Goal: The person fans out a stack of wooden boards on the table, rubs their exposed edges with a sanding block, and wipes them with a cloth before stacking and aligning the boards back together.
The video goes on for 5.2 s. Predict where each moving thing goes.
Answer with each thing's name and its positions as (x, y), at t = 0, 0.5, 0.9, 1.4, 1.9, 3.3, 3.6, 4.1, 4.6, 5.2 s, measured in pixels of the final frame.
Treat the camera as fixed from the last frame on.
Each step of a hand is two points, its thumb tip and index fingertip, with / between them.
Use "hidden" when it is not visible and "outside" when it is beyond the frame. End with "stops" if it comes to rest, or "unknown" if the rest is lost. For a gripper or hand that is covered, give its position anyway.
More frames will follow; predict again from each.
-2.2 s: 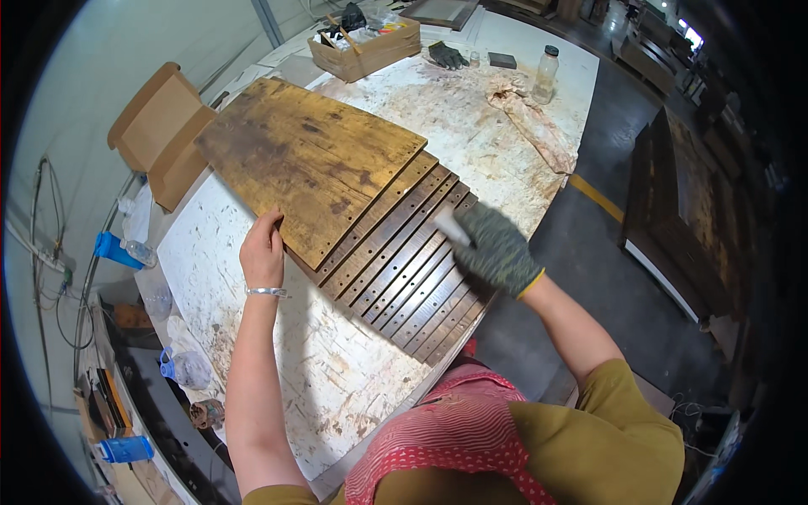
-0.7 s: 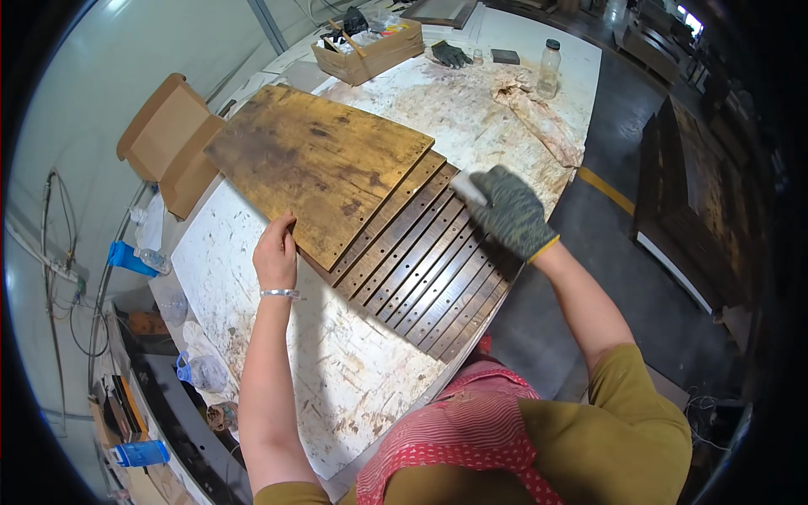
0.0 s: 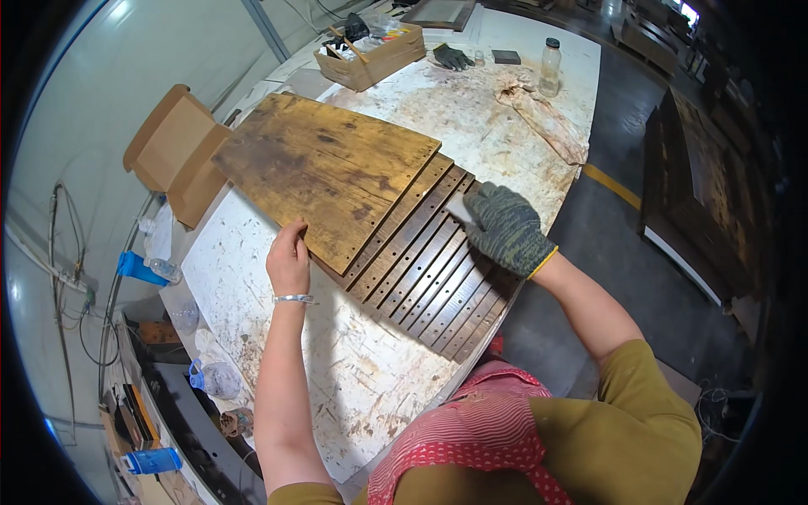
small white sanding block: (462, 210) (410, 281) (387, 313) (468, 181) (433, 217) (436, 191) (434, 200) (369, 273) (339, 293) (388, 204)
left hand: (297, 237)/(300, 226) (299, 237)/(302, 226) (300, 236)/(304, 224) (307, 227)/(299, 207) stops
right hand: (472, 228)/(474, 202) (421, 299)/(423, 280) (400, 326)/(396, 307) (478, 195)/(478, 170) (448, 237)/(445, 205) (449, 210)/(448, 187) (449, 215)/(449, 195) (387, 283)/(384, 253) (355, 313)/(349, 279) (410, 219)/(407, 195)

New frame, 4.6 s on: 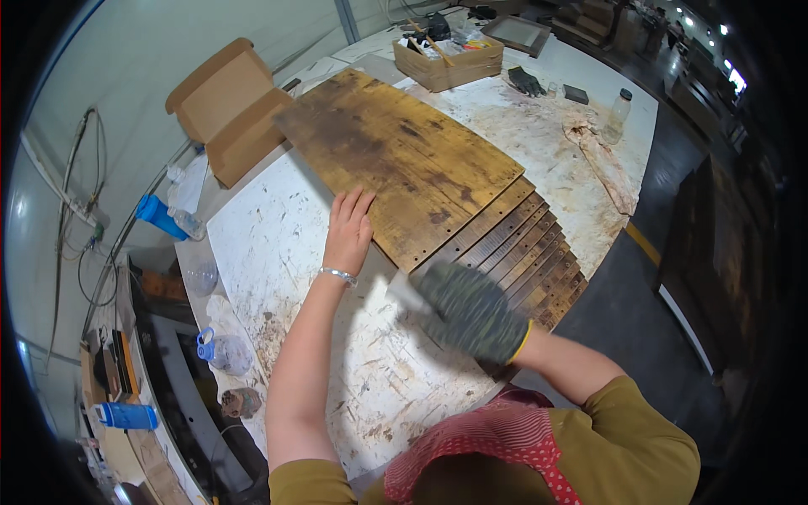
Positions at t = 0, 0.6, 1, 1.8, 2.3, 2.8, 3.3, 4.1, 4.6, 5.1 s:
small white sanding block: (408, 293) (468, 214) (503, 190) (441, 297) (516, 205) (564, 205) (536, 233) (422, 363) (479, 288) (539, 314)
left hand: (364, 219)/(369, 197) (356, 225)/(363, 203) (357, 225)/(364, 204) (359, 222)/(366, 202) (358, 221)/(366, 200) (356, 223)/(362, 203) (351, 220)/(358, 198) (355, 216)/(360, 195) (357, 211)/(362, 190) (343, 246)/(327, 216)
right hand: (420, 317)/(420, 281) (487, 233)/(487, 209) (523, 200)/(521, 177) (454, 303)/(455, 290) (532, 229)/(529, 203) (573, 217)/(577, 196) (547, 251)/(548, 224) (438, 377)/(434, 356) (487, 302)/(489, 285) (541, 328)/(546, 310)

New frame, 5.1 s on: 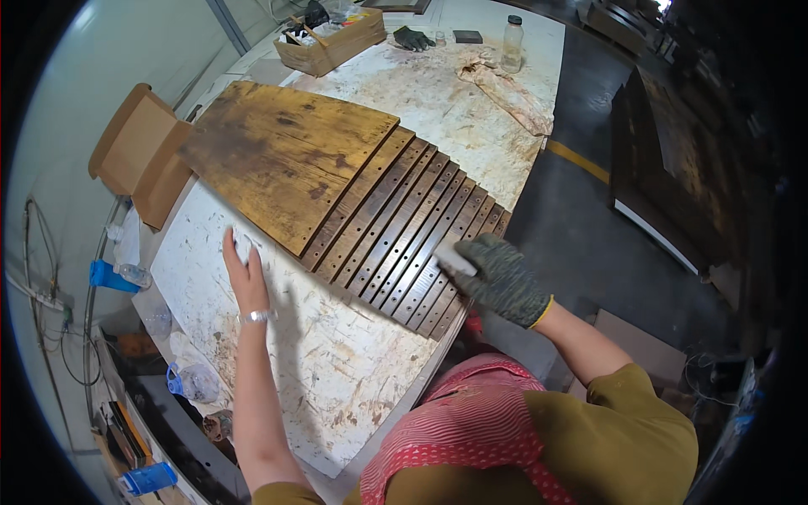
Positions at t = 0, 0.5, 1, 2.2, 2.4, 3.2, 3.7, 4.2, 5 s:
small white sanding block: (454, 259) (480, 202) (412, 266) (490, 261) (445, 329) (484, 249) hidden hidden hidden
stained beige cloth: (505, 92) (505, 92) (505, 92) (505, 92) (505, 92) (505, 92) (505, 92) (505, 92) (488, 101)
left hand: (252, 250)/(231, 227) (373, 387)/(367, 372) (394, 343)/(372, 323) (364, 413)/(362, 399) (367, 416)/(367, 403) (379, 412)/(378, 405) (367, 464)/(370, 460) (273, 397)/(269, 386) (267, 225)/(251, 207)
right hand: (459, 272)/(462, 253) (488, 213)/(487, 191) (431, 281)/(416, 251) (494, 277)/(496, 249) (458, 342)/(450, 319) (492, 256)/(492, 230) (262, 432)/(256, 422) (404, 246)/(385, 230) (491, 143)/(488, 136)

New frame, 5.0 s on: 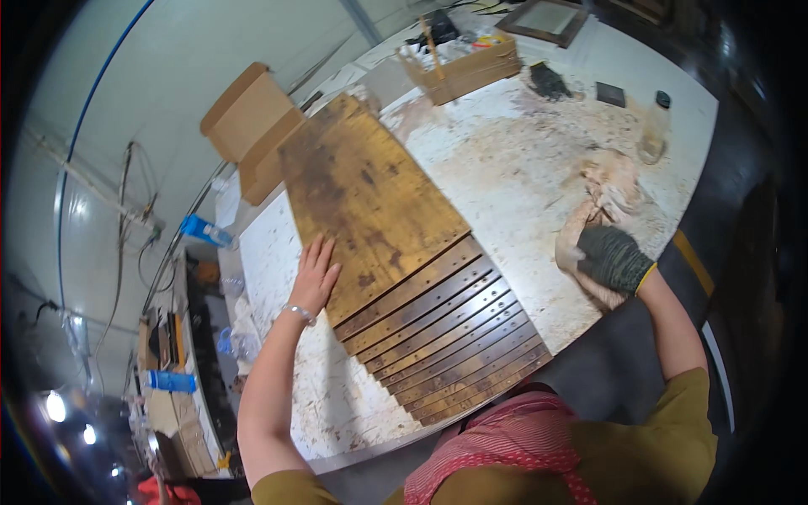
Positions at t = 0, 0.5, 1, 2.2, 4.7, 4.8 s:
stained beige cloth: (598, 217) (554, 247) (420, 253) (437, 325) (496, 279) (550, 251)
left hand: (336, 267)/(328, 242) (336, 262)/(331, 236) (363, 254)/(361, 227) (343, 246)/(347, 229) (381, 248)/(382, 219) (384, 247)/(384, 219)
right hand: (583, 265)/(586, 252) (568, 248)/(561, 226) (431, 283)/(421, 254) (472, 302)/(475, 270) (497, 251)/(489, 247) (538, 214)/(545, 206)

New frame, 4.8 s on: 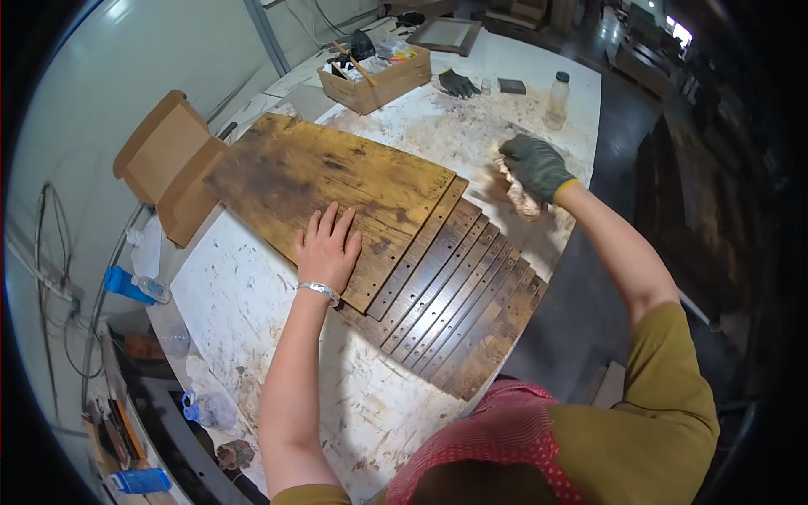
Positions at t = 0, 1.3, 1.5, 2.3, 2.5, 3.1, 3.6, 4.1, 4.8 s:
stained beige cloth: (518, 187) (501, 258) (477, 277) (488, 285) (477, 272) (445, 251) (498, 226) (461, 255) (434, 315)
right hand: (497, 163)/(498, 159) (495, 224)/(486, 207) (468, 267)/(459, 249) (474, 291)/(476, 260) (481, 292)/(484, 258) (459, 272)/(448, 267) (510, 238)/(506, 228) (477, 262)/(470, 256) (428, 344)/(426, 346)

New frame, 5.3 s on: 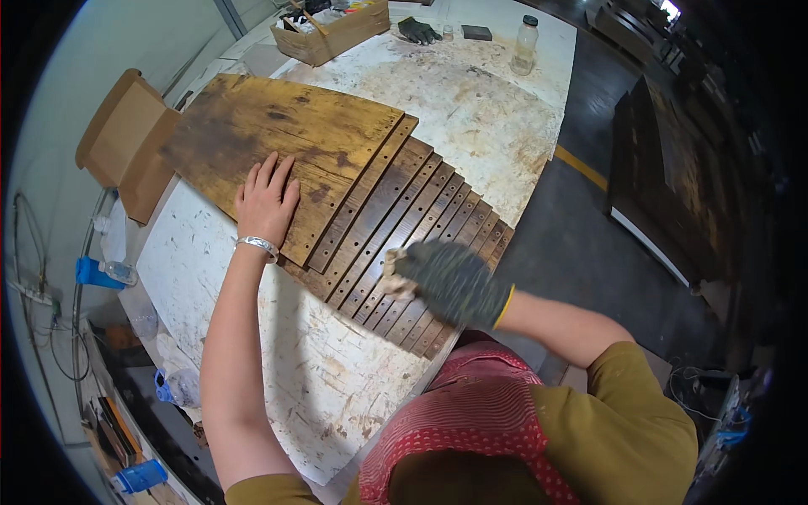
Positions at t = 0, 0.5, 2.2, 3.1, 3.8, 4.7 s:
stained beige cloth: (398, 274) (425, 252) (431, 272) (481, 236) (450, 292) (491, 230)
right hand: (406, 284)/(396, 276) (438, 263)/(429, 253) (446, 293)/(432, 283) (503, 237)/(493, 220) (444, 313)/(440, 316) (498, 236)/(490, 227)

